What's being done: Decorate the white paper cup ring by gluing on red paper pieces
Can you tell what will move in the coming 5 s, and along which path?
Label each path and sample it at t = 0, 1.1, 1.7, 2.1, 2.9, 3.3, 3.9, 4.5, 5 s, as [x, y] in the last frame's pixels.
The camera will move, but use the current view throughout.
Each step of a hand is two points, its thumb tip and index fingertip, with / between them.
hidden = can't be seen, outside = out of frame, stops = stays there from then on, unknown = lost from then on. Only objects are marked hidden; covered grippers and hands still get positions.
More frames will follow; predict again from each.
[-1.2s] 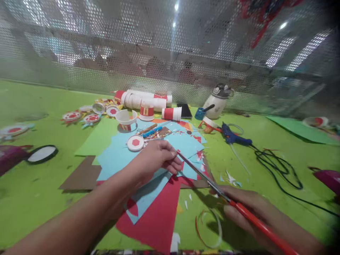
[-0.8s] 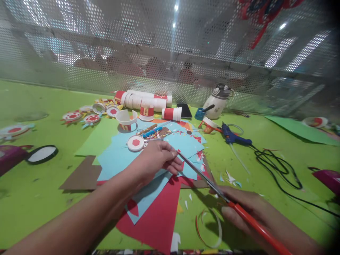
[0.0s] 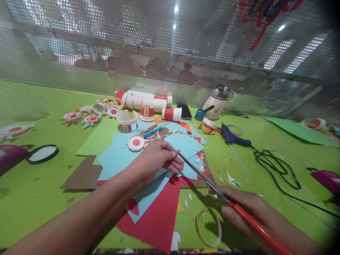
scissors with red and yellow handles: [227, 201] [226, 200] [223, 196] [221, 191] [227, 187] [222, 185] [226, 180] [237, 169] [230, 165]
left hand: [177, 154]/[178, 156] [177, 153]/[178, 157] [174, 152]/[173, 153] [168, 143]/[166, 145] [168, 144]/[165, 148] [163, 143]/[163, 146] [163, 147]/[159, 149] [162, 154]/[162, 157] [159, 156]/[159, 158]
right hand: [217, 206]/[200, 191] [216, 204]/[199, 188] [213, 199]/[201, 194] [212, 197]/[206, 194] [218, 195]/[215, 176] [218, 194]/[212, 177] [221, 185]/[216, 171] [234, 172]/[232, 162] [230, 171]/[226, 161]

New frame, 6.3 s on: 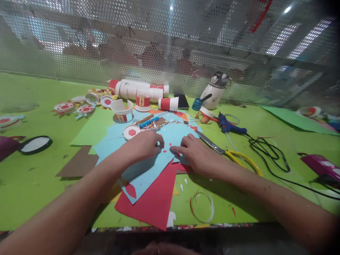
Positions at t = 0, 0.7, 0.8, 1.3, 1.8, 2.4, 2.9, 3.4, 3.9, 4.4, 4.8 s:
left hand: [158, 148]/[162, 148] [160, 148]/[161, 154] [159, 149]/[161, 155] [163, 148]/[164, 153] [168, 137]/[165, 141] [166, 140]/[167, 140] [167, 137]/[167, 138] [171, 144]/[166, 144] [171, 145]/[168, 143] [169, 146]/[172, 143] [172, 144]/[175, 146]
right hand: [186, 154]/[172, 150] [174, 145]/[175, 149] [173, 145]/[174, 149] [175, 137]/[173, 139] [176, 145]/[175, 148] [168, 140]/[166, 143] [175, 127]/[173, 131] [166, 129]/[168, 132] [161, 133]/[156, 129] [183, 136]/[184, 139] [176, 149]/[177, 152]

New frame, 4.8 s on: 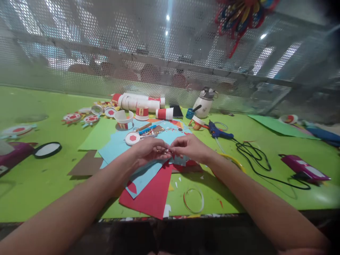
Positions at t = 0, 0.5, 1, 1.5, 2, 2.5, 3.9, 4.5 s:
white paper cup ring with red hexagon: [132, 138] [132, 138] [132, 138] [132, 138] [132, 138] [132, 138] [134, 139] [158, 144]
small red paper piece: [169, 149] [172, 149] [172, 149] [174, 148] [173, 149] [173, 148] [174, 147] [180, 140]
left hand: [167, 147]/[170, 149] [172, 151]/[170, 152] [173, 149]/[169, 152] [139, 123]/[139, 123] [138, 129]/[137, 127] [139, 133]/[137, 129] [133, 146]/[135, 134] [160, 153]/[160, 142]
right hand: [171, 151]/[172, 153] [173, 151]/[174, 152] [172, 149]/[175, 152] [173, 148]/[177, 151] [172, 149]/[176, 152] [172, 148]/[175, 152] [173, 147]/[177, 151] [180, 141]/[183, 145]

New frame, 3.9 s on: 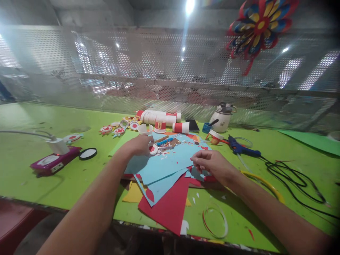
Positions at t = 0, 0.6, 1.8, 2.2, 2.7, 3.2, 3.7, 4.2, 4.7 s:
white paper cup ring with red hexagon: [152, 149] [176, 154] [186, 158] [185, 162] [186, 161] [186, 163] [186, 163] [186, 164] [187, 160]
small red paper piece: [191, 159] [197, 152] [190, 160] [190, 162] [190, 160] [187, 164] [188, 164] [189, 167] [188, 163]
left hand: [151, 156]/[154, 145] [177, 163]/[177, 153] [190, 163]/[189, 152] [189, 166]/[191, 155] [188, 163]/[191, 154] [188, 169]/[193, 157] [190, 163]/[193, 157] [190, 164]/[192, 158] [189, 161]/[190, 153]
right hand: [190, 159]/[194, 163] [197, 152]/[200, 157] [191, 160]/[192, 164] [190, 161]/[190, 166] [192, 160]/[191, 164] [189, 164]/[186, 167] [190, 163]/[185, 165] [193, 161]/[189, 163] [237, 123]/[236, 134]

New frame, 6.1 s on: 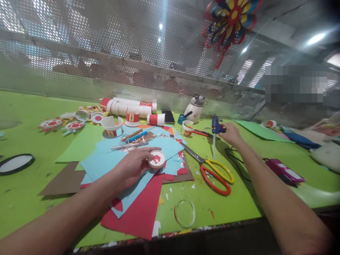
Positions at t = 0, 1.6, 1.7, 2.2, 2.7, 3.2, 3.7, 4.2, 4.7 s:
blue hot glue gun: [217, 127] [188, 156] [188, 156] [187, 156] [187, 155] [186, 154] [187, 155] [187, 155] [195, 151]
left hand: [156, 159]/[161, 150] [159, 159]/[163, 153] stops
right hand: [218, 134]/[217, 128] [191, 164]/[193, 174] [191, 164]/[193, 175] [191, 164]/[193, 176] [192, 162]/[197, 175] [191, 162]/[196, 175] [190, 165]/[196, 176] [190, 166]/[197, 177] [198, 160]/[200, 170]

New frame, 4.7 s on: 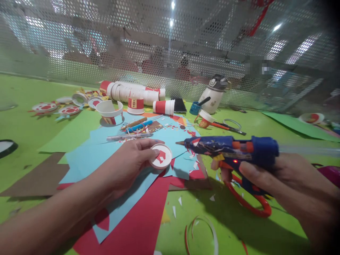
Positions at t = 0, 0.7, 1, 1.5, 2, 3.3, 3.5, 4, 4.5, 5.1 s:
blue hot glue gun: [234, 150] [216, 141] [213, 145] stops
white paper cup ring with red hexagon: [160, 156] [161, 156] [162, 159] [161, 162] [160, 162] [162, 160] [163, 159] [163, 159] [164, 160] [164, 163]
left hand: [165, 156]/[171, 151] [165, 156]/[169, 148] [165, 160]/[170, 150] [165, 162]/[166, 153] [163, 165]/[167, 156] [164, 159]/[163, 146] [164, 159]/[163, 145] [163, 159]/[163, 145] [164, 159]/[165, 147] [166, 161]/[167, 150]
right hand: [231, 164]/[228, 177] [221, 144]/[215, 136] [195, 146]/[194, 148] [170, 160]/[174, 169] [168, 160]/[172, 170] [176, 152]/[176, 151] [177, 153]/[177, 151] [180, 152]/[183, 149] [173, 155]/[175, 154] [173, 158]/[171, 160]

